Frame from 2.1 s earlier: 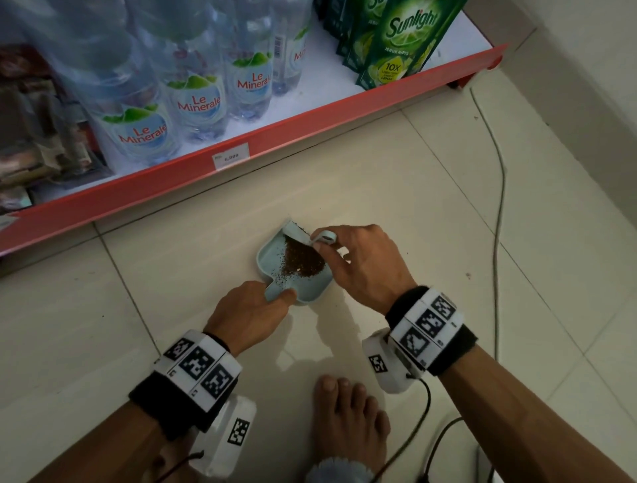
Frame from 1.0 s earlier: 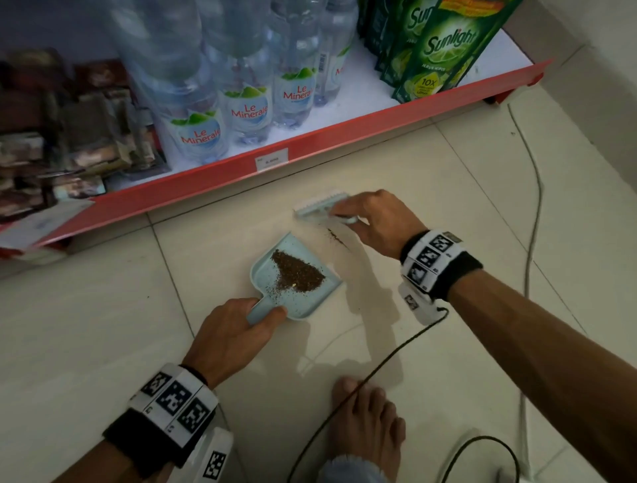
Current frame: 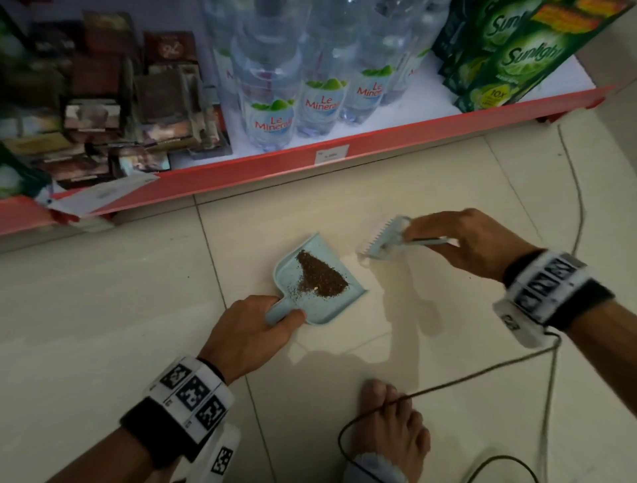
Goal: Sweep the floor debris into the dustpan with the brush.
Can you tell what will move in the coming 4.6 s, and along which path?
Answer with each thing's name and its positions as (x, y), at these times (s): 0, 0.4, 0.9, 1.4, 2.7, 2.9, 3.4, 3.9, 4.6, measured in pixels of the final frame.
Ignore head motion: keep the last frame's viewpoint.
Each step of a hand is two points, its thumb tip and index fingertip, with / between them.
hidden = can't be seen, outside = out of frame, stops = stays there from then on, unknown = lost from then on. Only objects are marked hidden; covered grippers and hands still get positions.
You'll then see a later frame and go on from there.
light blue dustpan: (317, 282) (320, 273) (329, 276) (337, 277) (307, 275) (302, 277) (295, 280) (309, 280) (347, 290)
small light blue hand brush: (392, 238) (404, 214) (420, 225) (454, 254) (456, 296) (398, 322) (376, 298) (429, 196) (438, 243)
left hand: (301, 306)/(275, 332) (305, 298)/(289, 316) (312, 295)/(293, 313) (321, 298)/(302, 313) (292, 304)/(270, 316) (286, 306)/(259, 322) (277, 310)/(253, 329) (292, 309)/(270, 326) (339, 309)/(312, 329)
right hand: (422, 240)/(406, 231) (426, 226)/(413, 219) (439, 237)/(427, 228) (466, 265)/(462, 259) (459, 294)/(460, 291) (402, 319)/(403, 311) (379, 286)/(380, 283) (440, 199)/(442, 205) (447, 248)/(442, 244)

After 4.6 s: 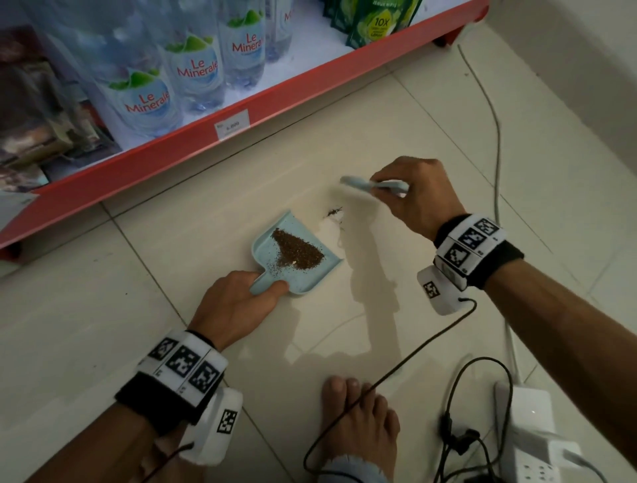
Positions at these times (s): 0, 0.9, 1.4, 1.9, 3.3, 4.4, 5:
light blue dustpan: (293, 256) (311, 249) (308, 251) (305, 255) (295, 263) (289, 261) (76, 297)
small light blue hand brush: (366, 185) (345, 207) (331, 227) (327, 225) (324, 212) (308, 235) (47, 252)
left hand: (288, 277)/(270, 304) (307, 270)/(290, 284) (305, 273)/(288, 288) (300, 277)/(286, 288) (290, 284)/(271, 298) (283, 283)/(265, 306) (88, 341)/(62, 408)
right hand: (374, 187)/(371, 185) (351, 206)/(353, 212) (337, 218)/(340, 219) (340, 204)/(340, 206) (334, 193)/(334, 199) (313, 219)/(314, 222) (24, 242)/(53, 240)

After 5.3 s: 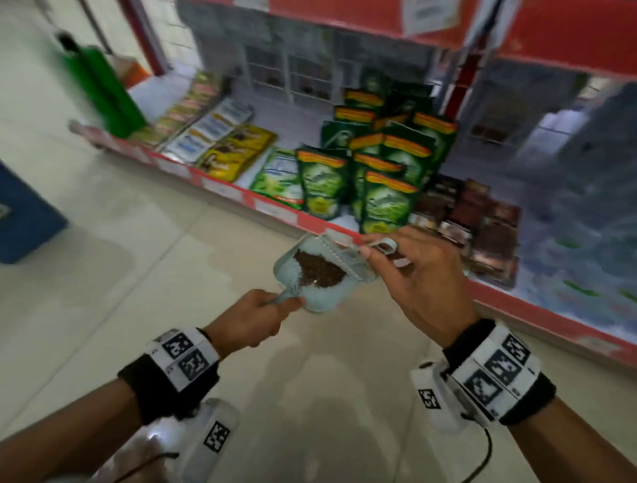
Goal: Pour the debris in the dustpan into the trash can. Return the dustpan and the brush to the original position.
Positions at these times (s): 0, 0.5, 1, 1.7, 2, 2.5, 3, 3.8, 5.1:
light blue dustpan: (318, 274) (141, 243) outside outside outside outside outside outside outside
small light blue hand brush: (353, 255) (138, 222) outside outside outside outside outside outside outside
left hand: (303, 297)/(275, 318) (140, 264)/(111, 291) outside outside outside outside outside outside outside
right hand: (369, 246)/(363, 243) (146, 214)/(143, 216) outside outside outside outside outside outside outside

